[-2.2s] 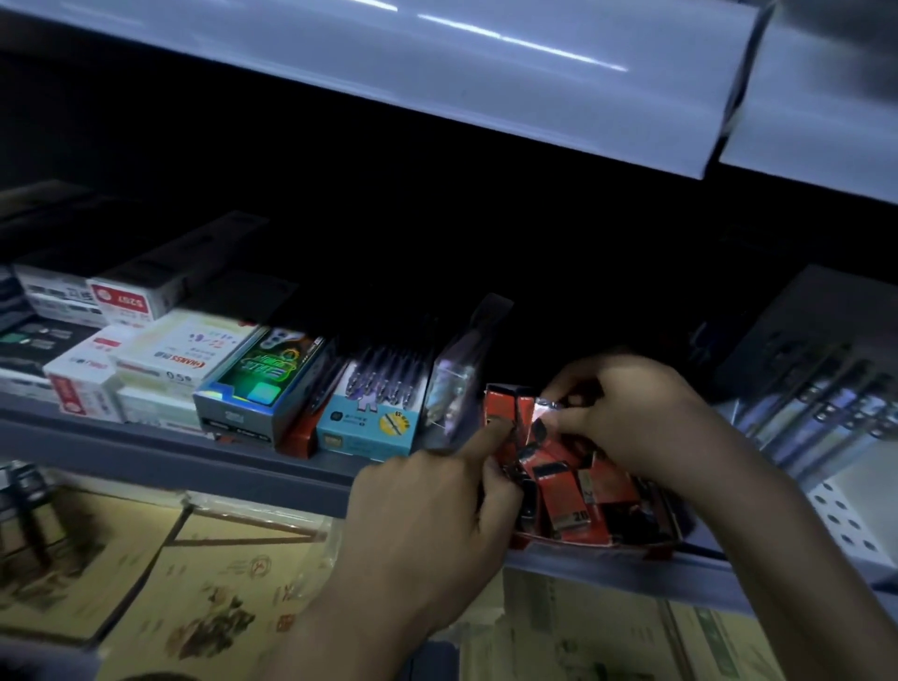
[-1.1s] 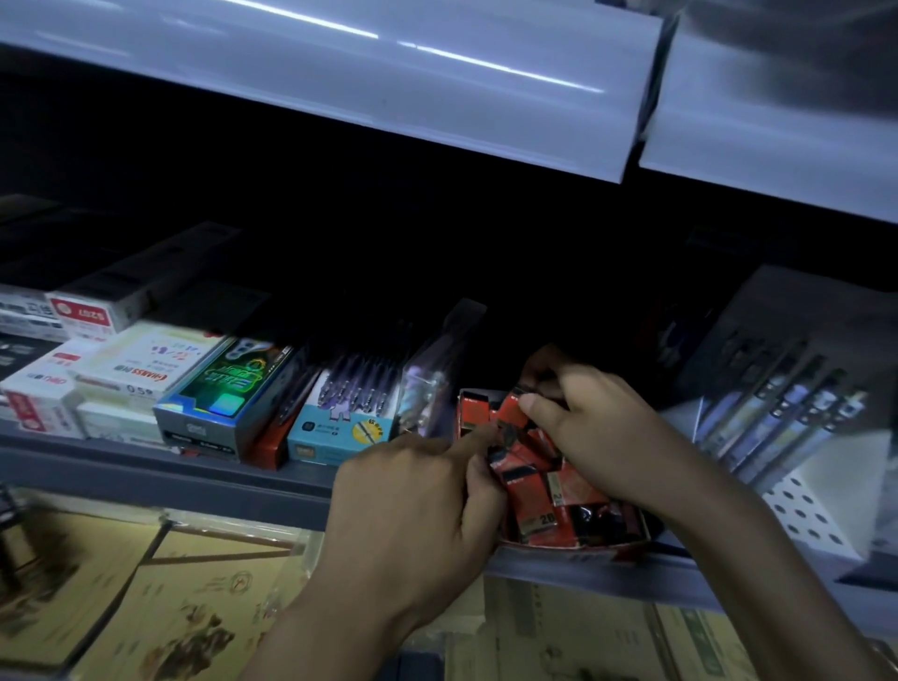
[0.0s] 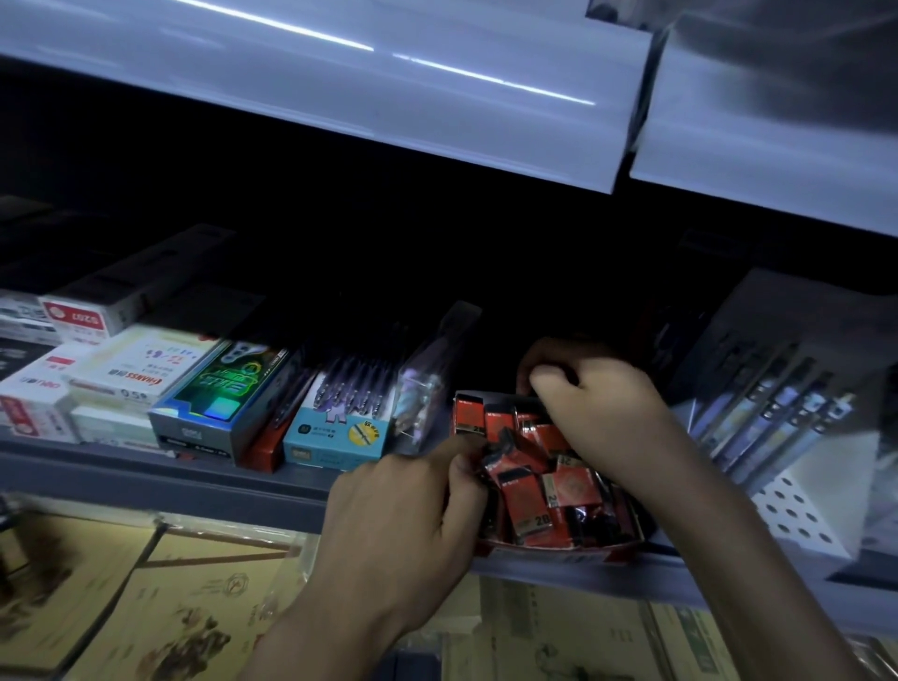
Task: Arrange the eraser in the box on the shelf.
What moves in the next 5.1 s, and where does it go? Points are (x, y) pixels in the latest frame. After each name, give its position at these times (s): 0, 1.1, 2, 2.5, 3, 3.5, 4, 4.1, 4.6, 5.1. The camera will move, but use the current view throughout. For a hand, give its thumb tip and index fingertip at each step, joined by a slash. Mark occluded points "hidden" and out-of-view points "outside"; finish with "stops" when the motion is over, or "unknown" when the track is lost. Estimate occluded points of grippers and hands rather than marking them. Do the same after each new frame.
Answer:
red-sleeved 2B eraser: hidden (516, 402) (531, 409) (504, 397) (520, 376) (510, 383) (518, 371) (486, 368) hidden hidden
red-sleeved 2B eraser: hidden hidden (434, 412) (427, 442) (404, 436) (414, 405) (416, 409) (416, 421) (394, 439) (436, 487)
left hand: (466, 452)/(494, 449) (483, 452)/(458, 504) (443, 419)/(430, 436) (445, 433)/(427, 455) (440, 412)/(403, 480) (449, 397)/(450, 376) (429, 401)/(443, 405) (434, 408)/(448, 382) (453, 436)/(458, 436) (480, 487)/(499, 455)
right hand: (538, 368)/(523, 388) (509, 395)/(532, 384) (492, 420)/(494, 397) (502, 391)/(528, 380) (521, 380)/(548, 376) (508, 383)/(509, 366) (501, 373)/(487, 362) (468, 388)/(464, 335) (528, 381)/(508, 383) (492, 426)/(499, 407)

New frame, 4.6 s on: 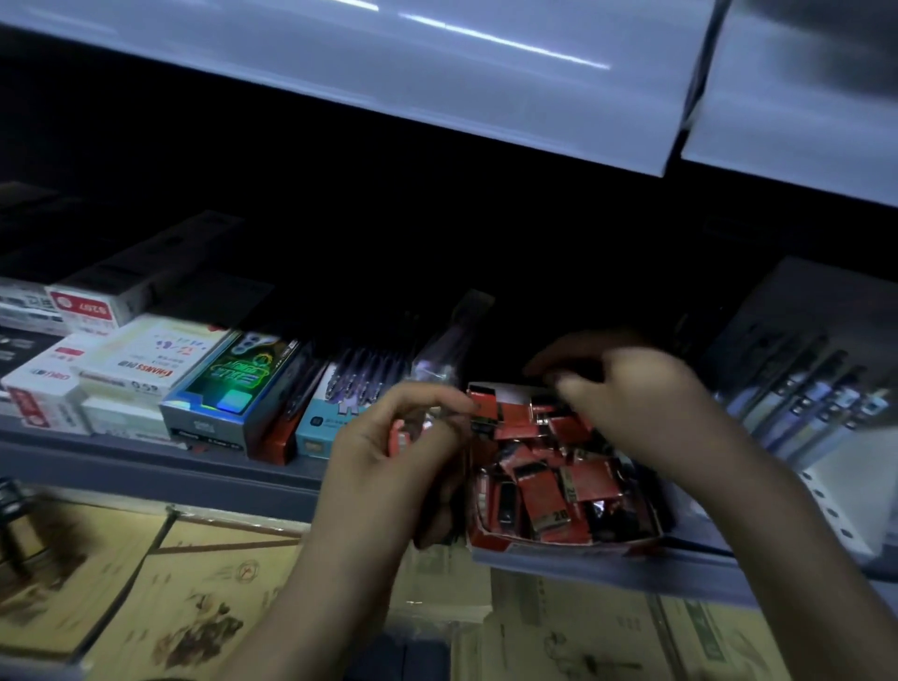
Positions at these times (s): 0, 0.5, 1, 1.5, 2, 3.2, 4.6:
red-sleeved 2B eraser: (411, 433) (453, 481) (447, 481) (448, 481) (444, 479) (431, 441) (415, 462)
red-sleeved 2B eraser: hidden hidden hidden hidden hidden (466, 442) (481, 463)
left hand: (471, 430)/(477, 430) (498, 482)/(517, 449) (495, 485)/(514, 452) (495, 484)/(512, 449) (491, 482)/(509, 454) (466, 436)/(491, 408) (477, 423)/(488, 412)
right hand: (544, 372)/(524, 374) (505, 418)/(512, 398) (516, 418)/(503, 407) (495, 424)/(533, 388) (502, 437)/(547, 418) (526, 377)/(507, 369) (483, 427)/(472, 408)

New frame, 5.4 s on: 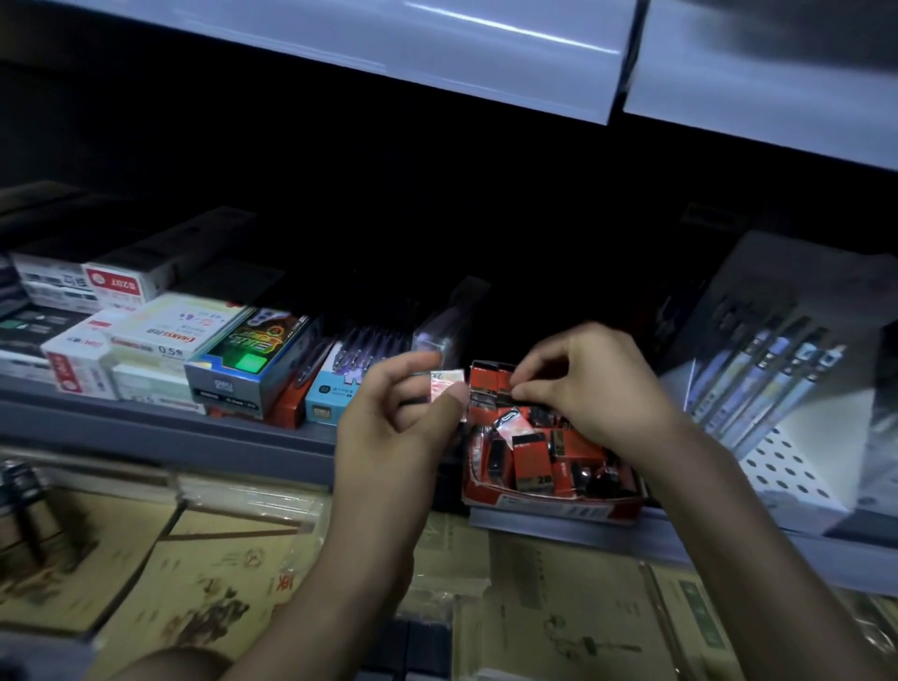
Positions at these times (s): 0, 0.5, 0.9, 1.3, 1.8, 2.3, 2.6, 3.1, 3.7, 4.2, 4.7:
red-sleeved 2B eraser: (448, 389) (471, 369) hidden hidden hidden hidden hidden hidden hidden hidden hidden
red-sleeved 2B eraser: hidden (560, 401) (563, 394) (539, 375) (533, 392) (538, 393) (550, 381) (537, 381) stops
left hand: (462, 390)/(447, 357) (465, 352)/(475, 342) (512, 347)/(525, 362) (549, 392)/(521, 398) (515, 401)/(485, 443) (514, 396)/(482, 451) (520, 396)/(477, 454) (517, 396)/(483, 446) (518, 394)/(478, 447) (521, 393)/(480, 444) (508, 386)/(480, 431)
right hand: (510, 388)/(512, 385) (570, 378)/(558, 362) (557, 385)/(563, 372) (548, 360)/(541, 343) (535, 377)/(528, 366) (561, 398)/(552, 398) (560, 350)/(542, 340) (544, 374)/(537, 351) (550, 370)/(552, 375) (554, 349)/(579, 390) (561, 342)/(545, 390)

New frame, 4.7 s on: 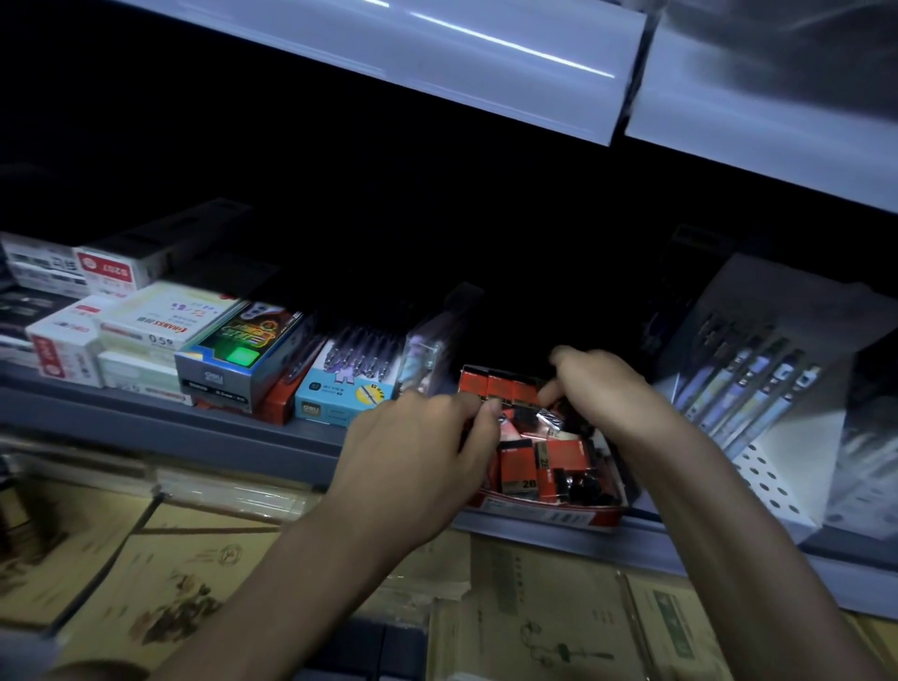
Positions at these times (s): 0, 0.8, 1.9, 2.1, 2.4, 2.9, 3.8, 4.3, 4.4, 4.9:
red-sleeved 2B eraser: hidden hidden hidden hidden (521, 392) (643, 380) (625, 378) (615, 373) (621, 373) (595, 370)
left hand: (498, 393)/(469, 436) (498, 384)/(472, 433) (484, 392)/(473, 422) (469, 373)/(482, 403) (508, 377)/(529, 362) (585, 427)/(575, 421) (563, 410)/(560, 375) (584, 480)/(559, 431) stops
right hand: (551, 352)/(533, 399) (550, 375)/(558, 416) (554, 400)/(526, 400) (558, 394)/(534, 412) (577, 384)/(563, 364) (648, 389)/(674, 380) (616, 394)/(643, 383) (617, 372)/(609, 358) (612, 377)/(599, 350) (590, 408)/(573, 406)

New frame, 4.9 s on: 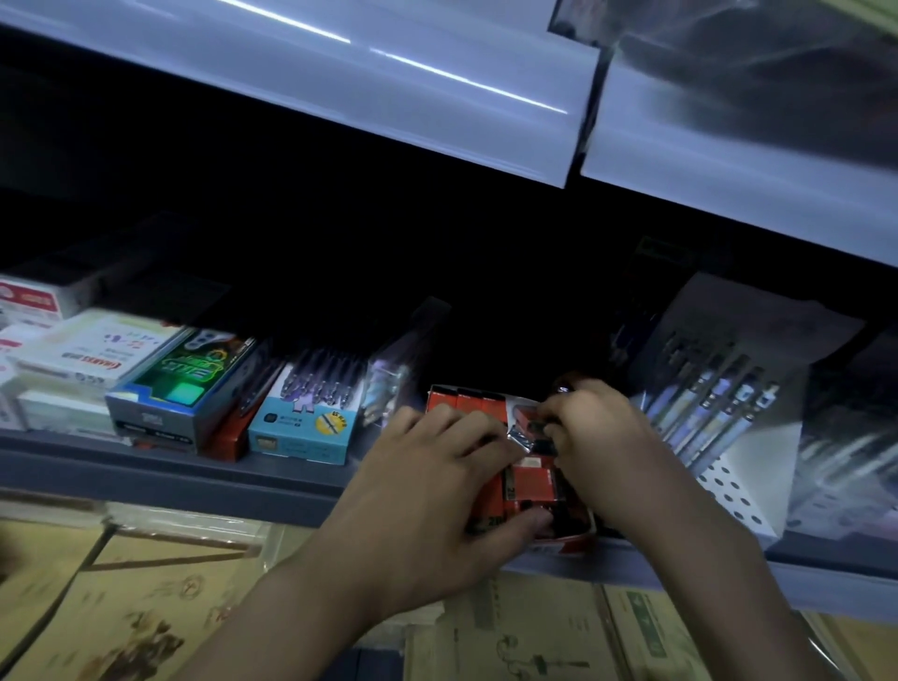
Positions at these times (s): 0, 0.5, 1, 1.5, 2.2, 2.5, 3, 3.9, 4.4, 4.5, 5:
red-sleeved 2B eraser: hidden (533, 416) (527, 421) (529, 421) (523, 421) (527, 430) (536, 408) (526, 432) (524, 438) (522, 437) (516, 425)
red-sleeved 2B eraser: hidden hidden hidden hidden hidden hidden hidden hidden hidden (535, 456) (552, 427)
left hand: (550, 507)/(522, 453) (545, 561)/(522, 447) (540, 557)/(522, 454) (541, 552)/(519, 455) (543, 554)/(520, 457) (544, 554)/(519, 454) (549, 554)/(522, 452) (548, 564)/(523, 463) stops
right hand: (560, 425)/(543, 423) (555, 406)/(556, 419) (556, 420)/(536, 417) (554, 397)/(542, 400) (539, 399)/(530, 396) (519, 418)/(524, 415) (538, 404)/(558, 408) (540, 420)/(531, 414) (519, 441)/(540, 439) (529, 437)/(541, 437) (568, 427)/(569, 428)

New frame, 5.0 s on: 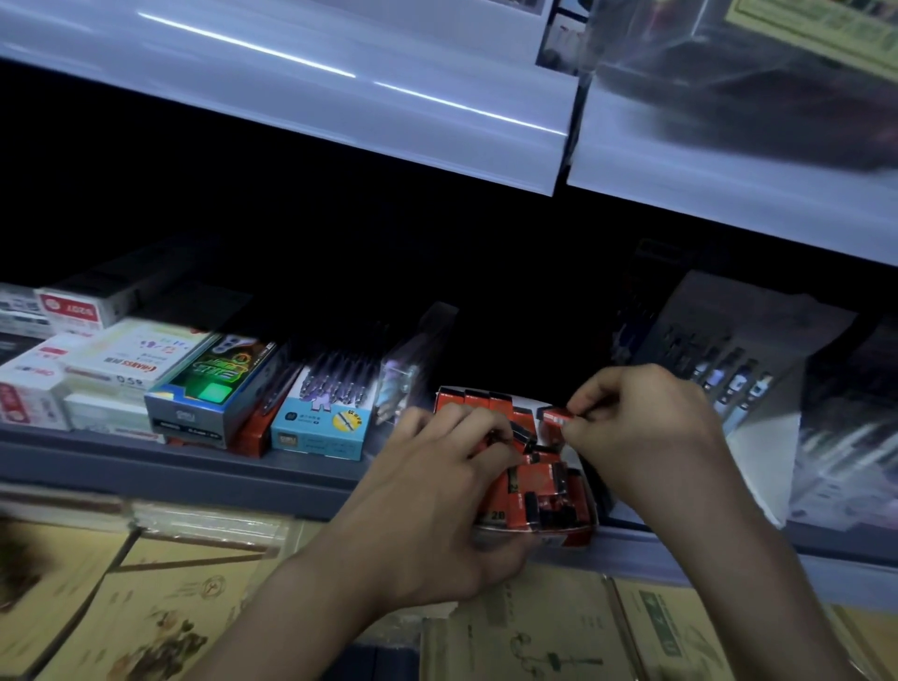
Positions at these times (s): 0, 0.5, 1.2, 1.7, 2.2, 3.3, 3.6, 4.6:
red-sleeved 2B eraser: (556, 421) (553, 425) (549, 429) (549, 439) (549, 443) (551, 447) (553, 432) (540, 427)
left hand: (550, 543)/(529, 457) (553, 538)/(534, 460) (550, 537)/(530, 457) (548, 540)/(531, 454) (548, 542)/(529, 455) (553, 543)/(528, 457) (551, 542)/(529, 459) (523, 550)/(511, 462)
right hand: (572, 421)/(572, 421) (528, 417)/(522, 414) (565, 429)/(555, 425) (569, 435)/(547, 434) (581, 441)/(537, 438) (559, 460)/(568, 446) (566, 419)/(575, 412) (561, 440)/(535, 417)

